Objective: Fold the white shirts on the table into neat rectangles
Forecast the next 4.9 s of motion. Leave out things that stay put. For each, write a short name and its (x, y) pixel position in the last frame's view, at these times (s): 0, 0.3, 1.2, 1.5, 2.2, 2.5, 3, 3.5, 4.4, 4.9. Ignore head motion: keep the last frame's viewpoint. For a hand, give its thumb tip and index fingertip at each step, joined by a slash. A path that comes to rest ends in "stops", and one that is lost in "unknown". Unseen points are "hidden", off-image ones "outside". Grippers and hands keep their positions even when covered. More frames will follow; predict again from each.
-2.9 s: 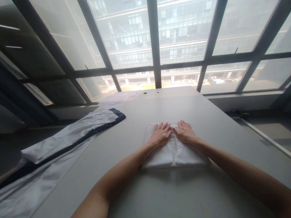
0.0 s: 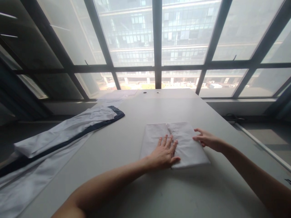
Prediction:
folded white shirt: (175, 144) (173, 145) (169, 142) (165, 141) (152, 146) (152, 145) (153, 145) (160, 143) (162, 145) (176, 143)
left hand: (181, 159)/(178, 141) (176, 143)/(172, 129) (168, 150)/(169, 134) (166, 158)/(167, 144) (147, 129)/(153, 132) (148, 133)/(152, 134) (149, 136)/(154, 137) (150, 141)/(152, 140) (164, 131)/(166, 127) (150, 134)/(154, 129)
right hand: (192, 137)/(190, 133) (187, 133)/(184, 131) (175, 128)/(175, 127) (169, 126)/(171, 126) (155, 130)/(152, 130) (161, 166)/(158, 144) (173, 164)/(161, 152) (186, 149)/(180, 147) (162, 154)/(163, 139) (182, 145)/(174, 137)

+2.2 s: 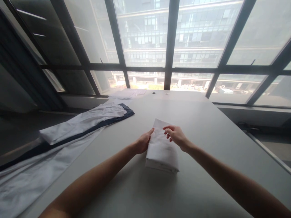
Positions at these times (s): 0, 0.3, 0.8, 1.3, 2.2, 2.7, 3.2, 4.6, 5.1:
folded white shirt: (162, 147) (162, 146) (163, 147) (170, 145) (171, 147) (186, 147) (187, 146) (189, 145) (185, 144)
left hand: (157, 130)/(163, 133) (158, 134)/(162, 135) (159, 136)/(163, 138) (160, 142)/(162, 141) (173, 133)/(176, 129) (159, 134)/(163, 130) (164, 139)/(167, 133) (186, 152)/(188, 141) (186, 150)/(187, 139)
right hand: (165, 131)/(162, 131) (170, 169)/(168, 145) (182, 168)/(170, 154) (196, 154)/(189, 151) (170, 157)/(172, 141) (192, 150)/(184, 140) (182, 142)/(176, 141) (200, 133)/(197, 127) (187, 141)/(184, 132)

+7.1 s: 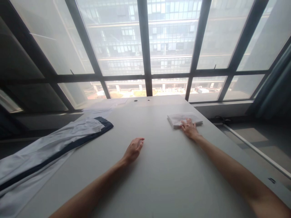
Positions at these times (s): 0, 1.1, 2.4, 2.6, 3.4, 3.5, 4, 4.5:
folded white shirt: (184, 120) (186, 114) stops
left hand: (143, 141)/(145, 140) (144, 144)/(146, 142) (146, 148)/(148, 141) (146, 147)/(148, 141) (147, 148)/(150, 139) (147, 148)/(150, 141) (142, 146)/(145, 143) (141, 146)/(145, 143)
right hand: (181, 125)/(182, 121) (179, 118)/(181, 115) (159, 137)/(158, 132) stops

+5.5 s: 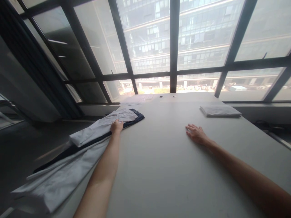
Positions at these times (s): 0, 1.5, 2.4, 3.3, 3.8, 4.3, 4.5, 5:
white long-sleeved shirt: (105, 125) (148, 128) (160, 130) (172, 127) (172, 126) (173, 133) (174, 135) (176, 136)
left hand: (122, 122)/(119, 120) (173, 137)/(177, 134) (169, 136)/(170, 130) (159, 132)/(158, 127) (175, 136)/(177, 137) (183, 150)/(184, 153) (170, 135)/(172, 133) (166, 134)/(168, 130)
right hand: (188, 132)/(186, 128) (189, 133)/(185, 127) (178, 138)/(175, 138) (190, 129)/(188, 124) (186, 130)/(181, 127) (193, 124)/(188, 126) (184, 133)/(180, 135) (194, 125)/(194, 124)

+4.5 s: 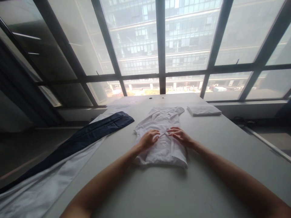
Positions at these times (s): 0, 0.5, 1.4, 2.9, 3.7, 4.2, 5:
left hand: (159, 137)/(162, 135) (156, 136)/(157, 131) (157, 136)/(157, 130) (152, 114)/(152, 111) (136, 114)/(137, 113) (117, 113)/(116, 113) (156, 139)/(158, 132)
right hand: (173, 134)/(169, 136) (182, 125)/(182, 124) (183, 130)/(180, 128) (182, 130)/(180, 128) (183, 127)/(183, 129) (189, 124)/(189, 124) (197, 116)/(197, 118)

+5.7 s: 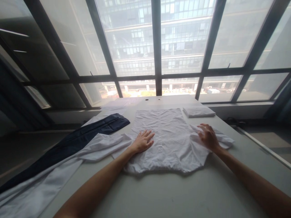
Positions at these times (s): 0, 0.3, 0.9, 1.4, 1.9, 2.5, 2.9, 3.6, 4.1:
left hand: (153, 141)/(155, 134) (153, 141)/(155, 134) (162, 153)/(166, 144) (158, 152)/(154, 152) (151, 178)/(150, 172) (163, 156)/(166, 144) (164, 157)/(168, 147) (149, 137)/(151, 135) (145, 136)/(147, 133)
right hand: (200, 131)/(198, 126) (196, 139)/(195, 130) (184, 152)/(180, 142) (182, 154)/(183, 155) (181, 166)/(175, 157) (166, 146)/(163, 142) (169, 147)/(169, 138) (175, 134)/(170, 134) (191, 125)/(185, 125)

